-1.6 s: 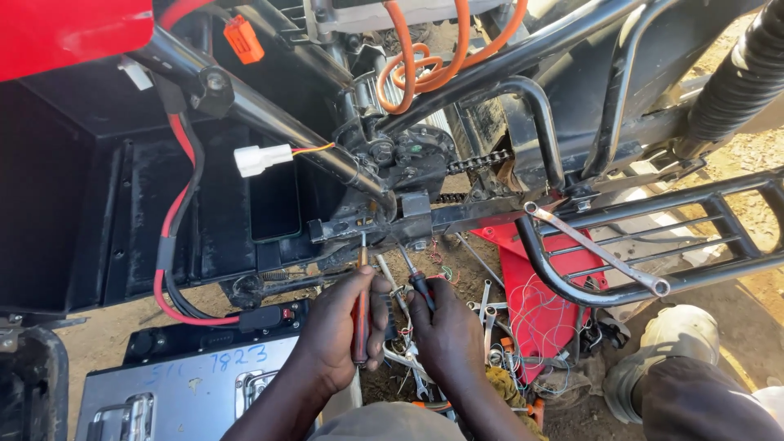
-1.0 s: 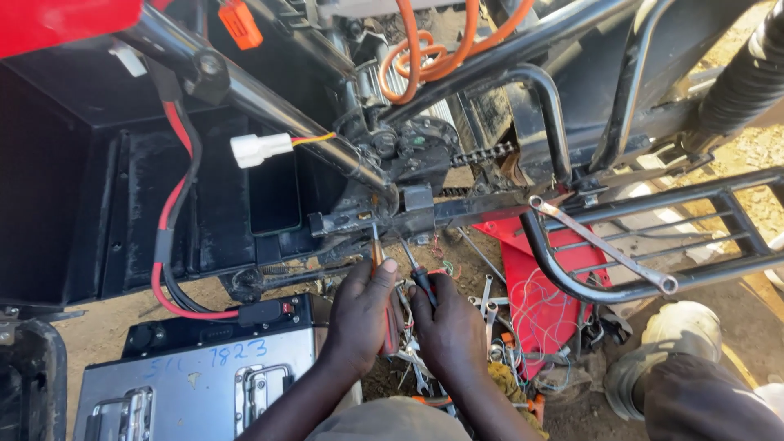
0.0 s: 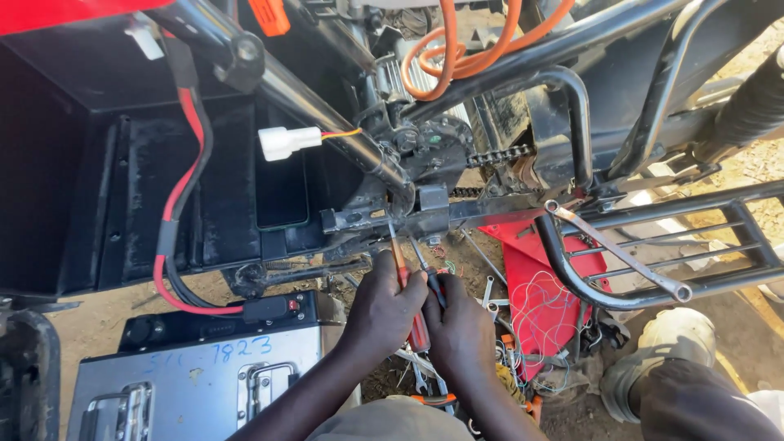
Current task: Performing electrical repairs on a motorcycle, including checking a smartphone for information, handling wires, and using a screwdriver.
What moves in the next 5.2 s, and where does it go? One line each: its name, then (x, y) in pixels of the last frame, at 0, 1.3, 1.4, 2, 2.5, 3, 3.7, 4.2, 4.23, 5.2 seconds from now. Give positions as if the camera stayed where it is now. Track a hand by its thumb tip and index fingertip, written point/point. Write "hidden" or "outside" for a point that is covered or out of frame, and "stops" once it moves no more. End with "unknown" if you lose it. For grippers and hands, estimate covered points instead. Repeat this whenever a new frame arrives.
left hand: (420, 273)/(405, 283) (417, 278)/(418, 280) (417, 277)/(418, 280) (418, 278)/(422, 274) (418, 280)/(423, 287) (419, 279)/(425, 284) (419, 282)/(431, 290) (419, 277)/(423, 282) (420, 276)/(424, 281) (418, 276)/(418, 278)

